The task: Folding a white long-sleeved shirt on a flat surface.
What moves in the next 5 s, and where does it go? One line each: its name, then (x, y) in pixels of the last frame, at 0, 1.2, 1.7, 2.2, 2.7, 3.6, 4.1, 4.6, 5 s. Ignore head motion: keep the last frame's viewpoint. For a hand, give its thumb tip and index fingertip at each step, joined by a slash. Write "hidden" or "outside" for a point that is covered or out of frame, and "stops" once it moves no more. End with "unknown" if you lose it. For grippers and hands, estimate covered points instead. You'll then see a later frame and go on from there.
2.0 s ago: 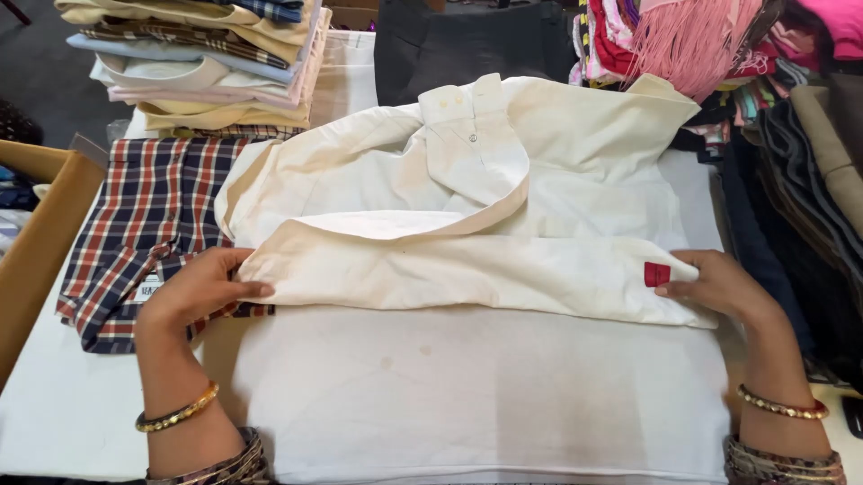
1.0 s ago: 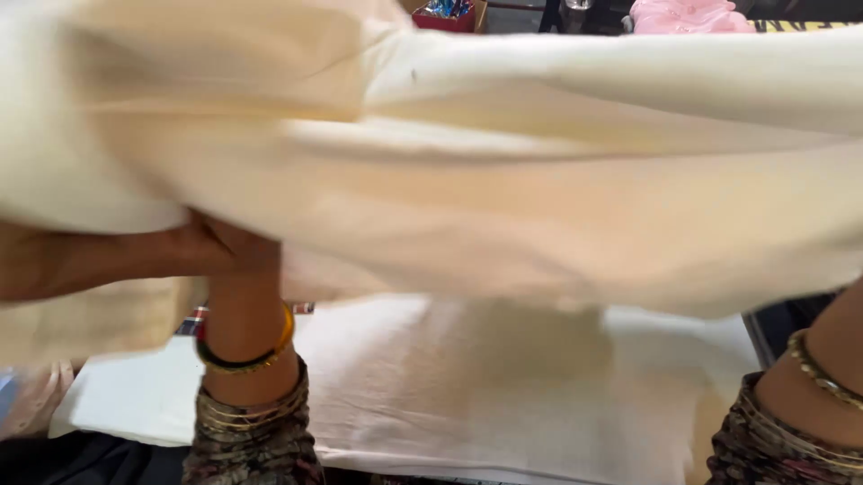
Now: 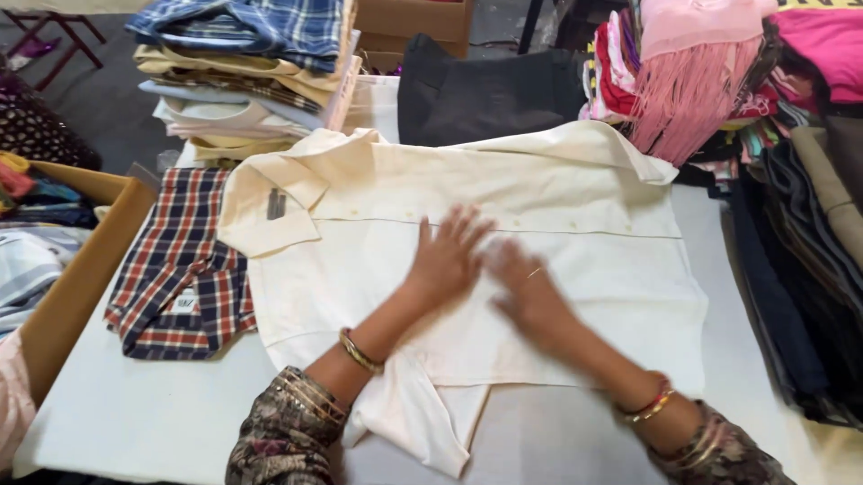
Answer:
white long-sleeved shirt: (472, 256) (474, 258) (473, 269) (472, 272) (480, 284) (480, 265) (472, 287) (470, 319) (478, 314)
left hand: (469, 254)/(478, 218) (416, 292)/(400, 237) (364, 280)/(353, 240) (350, 274)/(347, 243) (348, 277)/(348, 245) (281, 230)/(236, 196) (170, 288)/(179, 243) (247, 297)/(252, 239) (362, 217)/(357, 205)
right hand: (495, 304)/(490, 257) (645, 272)/(662, 240) (558, 352)/(542, 333) (515, 421)/(507, 421) (533, 349)/(518, 331) (652, 228)/(668, 215) (751, 294)/(731, 279) (708, 292)/(701, 258) (634, 242)/(637, 217)

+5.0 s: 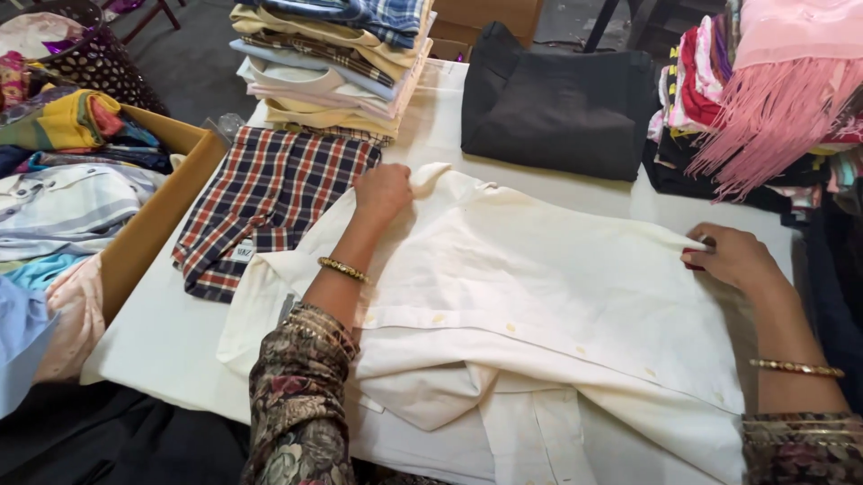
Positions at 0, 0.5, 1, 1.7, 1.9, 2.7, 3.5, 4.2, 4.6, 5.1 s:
white long-sleeved shirt: (512, 310) (510, 292) (511, 289) (502, 290) (511, 297) (527, 299) (535, 266) (502, 327) (493, 331) (464, 311)
left hand: (411, 198)/(408, 186) (448, 178)/(445, 148) (436, 258)/(437, 212) (447, 210)/(441, 173) (399, 204)/(391, 172) (335, 218)/(345, 190) (314, 142)/(306, 135) (299, 329)/(294, 306) (323, 331)/(321, 321) (429, 308)/(433, 299)
right hand: (686, 260)/(693, 235) (644, 228)/(660, 193) (663, 276)/(681, 241) (633, 224)/(653, 194) (703, 251)/(729, 227) (727, 279)/(755, 226) (812, 256)/(816, 251) (712, 413)/(711, 398) (696, 413)/(693, 406) (553, 433)/(558, 420)

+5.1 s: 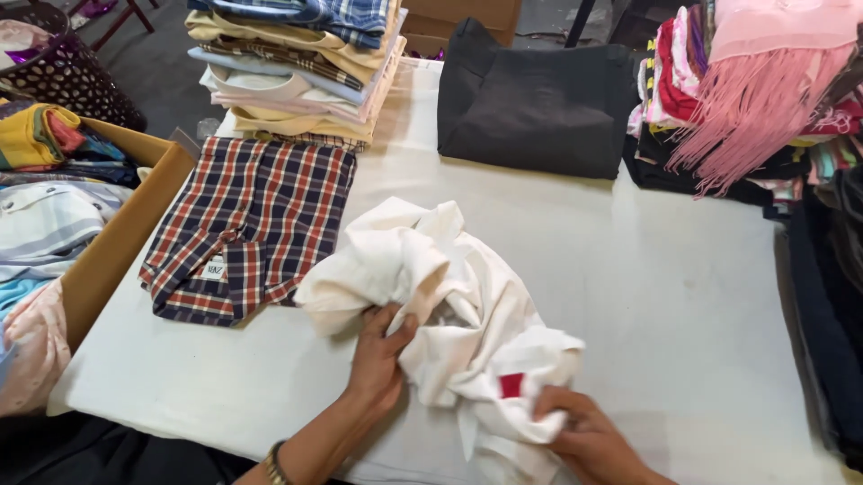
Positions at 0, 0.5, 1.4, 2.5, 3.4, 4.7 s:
white long-sleeved shirt: (452, 317) (510, 232) (512, 211) (508, 251) (510, 247) (518, 259)
left hand: (415, 316)/(419, 306) (379, 168)/(384, 155) (301, 218)/(307, 208) (459, 196)/(461, 179) (430, 97)/(410, 94) (411, 246)/(425, 211)
right hand: (547, 438)/(551, 424) (679, 239)/(667, 212) (798, 291)/(787, 278) (675, 208)/(675, 190) (639, 213)/(642, 193) (636, 316)/(645, 230)

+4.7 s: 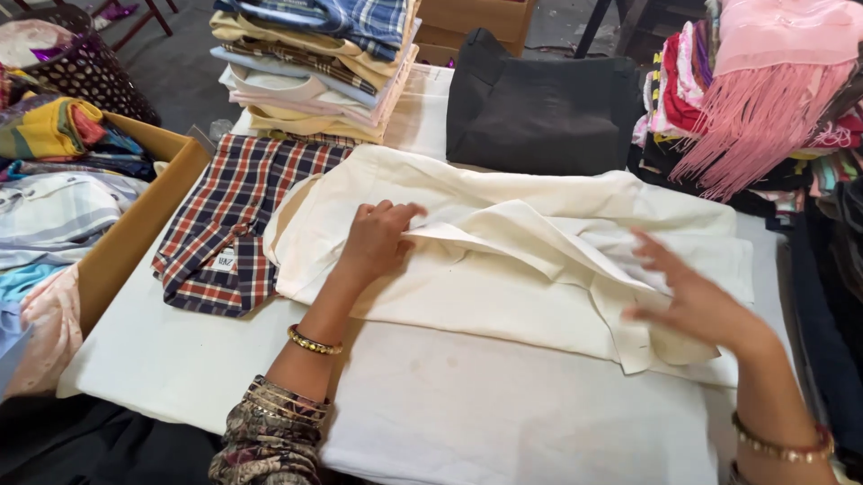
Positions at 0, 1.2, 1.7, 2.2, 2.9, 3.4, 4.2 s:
white long-sleeved shirt: (512, 256) (509, 255) (513, 253) (518, 253) (492, 245) (497, 242) (495, 277)
left hand: (410, 240)/(424, 207) (347, 282)/(368, 267) (343, 319)/(347, 279) (330, 270)/(336, 250) (314, 282)/(329, 278) (318, 278)/(346, 271) (391, 228)/(417, 193)
right hand: (625, 314)/(636, 232) (729, 320)/(718, 276) (729, 380)/(695, 346) (726, 370)/(723, 342) (734, 355)/(721, 334) (736, 353)/(722, 327) (706, 276)/(694, 242)

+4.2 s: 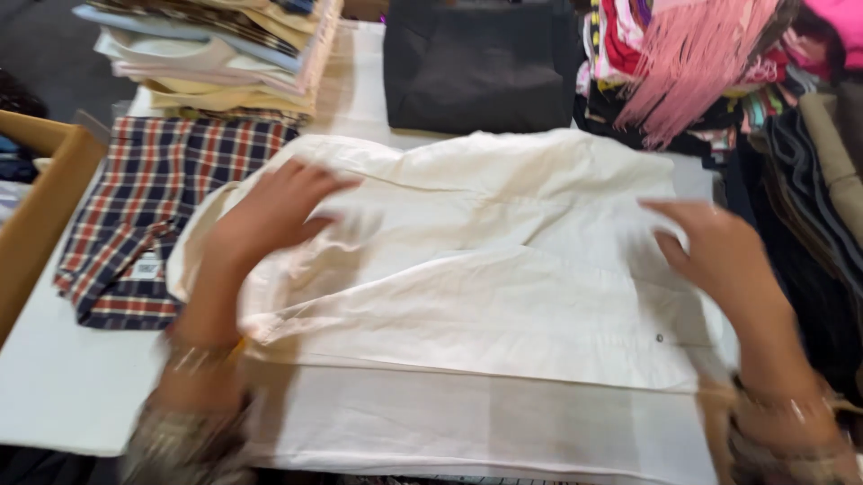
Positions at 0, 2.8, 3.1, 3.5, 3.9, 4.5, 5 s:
white long-sleeved shirt: (452, 263) (490, 267) (472, 248) (456, 238) (454, 243) (453, 234) (472, 239)
left hand: (333, 224)/(356, 182) (246, 164)/(252, 149) (262, 143)/(277, 135) (334, 188)/(326, 156) (308, 186)/(306, 162) (304, 176)/(309, 169) (299, 173)/(294, 171)

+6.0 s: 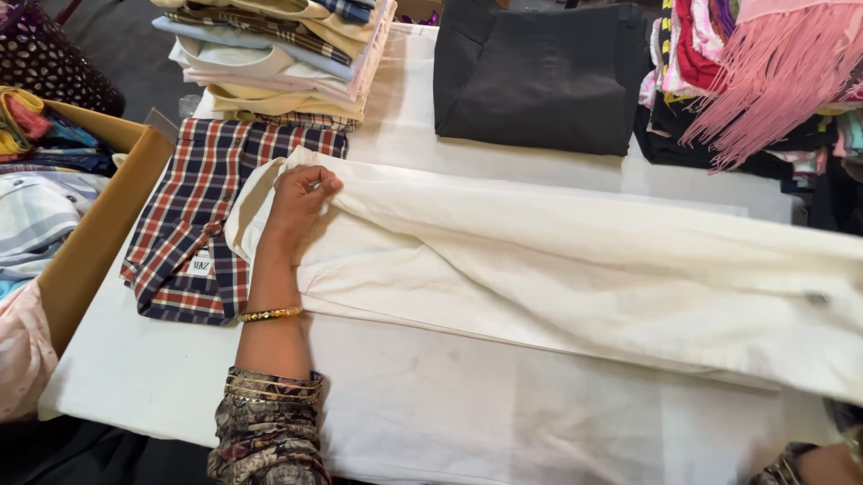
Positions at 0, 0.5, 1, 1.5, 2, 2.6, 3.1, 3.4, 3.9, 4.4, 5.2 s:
white long-sleeved shirt: (506, 269) (489, 262) (500, 258) (507, 257) (475, 256) (474, 259) (479, 256) (462, 261) stops
left hand: (344, 183)/(337, 188) (340, 184)/(333, 158) (415, 219)/(410, 184) (378, 181)/(379, 160) (461, 267)/(460, 206) (536, 256)/(535, 209) (606, 279)/(615, 230) (716, 295)/(742, 249) (714, 214)/(715, 213) (751, 244)/(762, 213) (724, 263)/(705, 215)
right hand: (765, 227)/(780, 220) (728, 229)/(749, 210) (514, 313)/(497, 264) (527, 289)/(510, 253) (673, 232)/(699, 194) (692, 239)/(720, 203) (752, 265)/(761, 234) (755, 281)/(777, 238) (732, 303)/(749, 262) (750, 274)/(765, 256) (723, 274)/(748, 268)

